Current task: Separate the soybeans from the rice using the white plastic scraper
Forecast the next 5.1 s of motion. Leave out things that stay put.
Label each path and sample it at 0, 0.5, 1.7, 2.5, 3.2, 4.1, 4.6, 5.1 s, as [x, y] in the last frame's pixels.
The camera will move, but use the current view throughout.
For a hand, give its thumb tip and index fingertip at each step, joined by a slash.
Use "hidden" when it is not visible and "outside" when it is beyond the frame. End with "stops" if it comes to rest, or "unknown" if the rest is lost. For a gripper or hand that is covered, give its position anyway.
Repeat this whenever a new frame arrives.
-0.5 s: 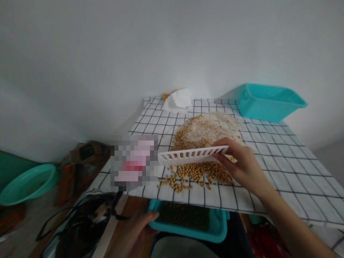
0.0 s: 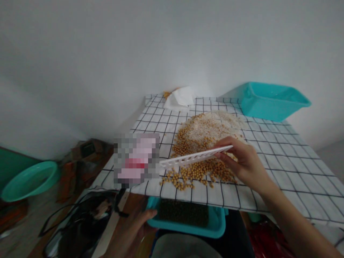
white slotted plastic scraper: [196, 157] [189, 168] [198, 180] [204, 186] [241, 175] [249, 188] [248, 190] [252, 194]
teal tub of green beans: [189, 216] [187, 215] [190, 217] [198, 223] stops
yellow soybeans: [196, 172] [192, 174] [209, 178] [218, 177] [202, 181] [202, 175] [203, 174] [210, 171]
right hand: [215, 154]/[213, 153] [209, 160]/[204, 161] [219, 162]/[218, 164] [224, 163]/[221, 167] [265, 185]/[263, 175] [273, 197]/[269, 187] [279, 200]/[271, 191] [280, 204]/[273, 192]

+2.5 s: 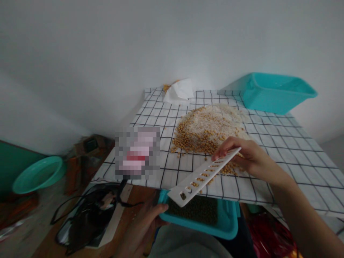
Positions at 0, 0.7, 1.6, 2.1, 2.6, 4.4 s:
white slotted plastic scraper: [203, 177] [241, 167] [248, 179] [248, 181] [251, 185] [241, 171]
yellow soybeans: [218, 169] [202, 173] [201, 167] [203, 167] [209, 163] [198, 153]
left hand: [168, 204]/[169, 196] [172, 202]/[171, 197] [172, 205]/[171, 205] [171, 205]/[171, 205] [171, 206]/[172, 206] [170, 206]/[170, 201]
right hand: [223, 155]/[220, 158] [265, 177]/[263, 167] [273, 188]/[269, 179] [279, 190]/[271, 182] [279, 194]/[272, 184] [265, 182]/[263, 172]

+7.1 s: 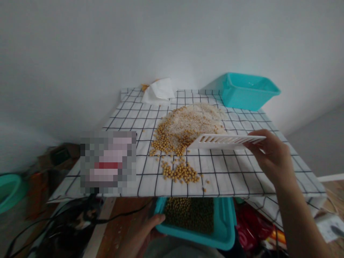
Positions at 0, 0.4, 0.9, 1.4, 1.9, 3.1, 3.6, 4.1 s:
white slotted plastic scraper: [226, 141] [265, 167] [263, 184] [254, 180] [251, 167] [249, 149] [258, 158] [271, 159]
teal tub of green beans: [195, 219] [198, 218] [201, 221] [204, 222] [203, 221] [202, 222] [204, 221] hidden
yellow soybeans: [181, 162] [186, 159] [186, 160] [187, 160] [188, 158] [185, 154] stops
left hand: [164, 212]/[165, 199] [166, 211]/[164, 193] [168, 212]/[169, 201] [172, 212]/[172, 201] [170, 212]/[170, 200] [170, 213]/[170, 201] [173, 213]/[173, 201] unknown
right hand: [244, 144]/[248, 140] [286, 165]/[284, 163] [294, 176]/[285, 175] [281, 174]/[275, 172] [273, 164]/[272, 162] [264, 158]/[269, 154] [273, 163]/[276, 160] [287, 166]/[293, 163]

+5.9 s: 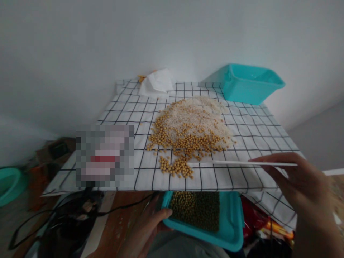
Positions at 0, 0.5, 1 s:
white slotted plastic scraper: [242, 164] [226, 141] [238, 165]
teal tub of green beans: [203, 215] [199, 214] [186, 209]
left hand: [170, 208]/[171, 194] [167, 208]/[168, 198] [159, 203]/[156, 201]
right hand: [263, 168]/[262, 163] [244, 148]/[246, 144] [251, 164]/[250, 160]

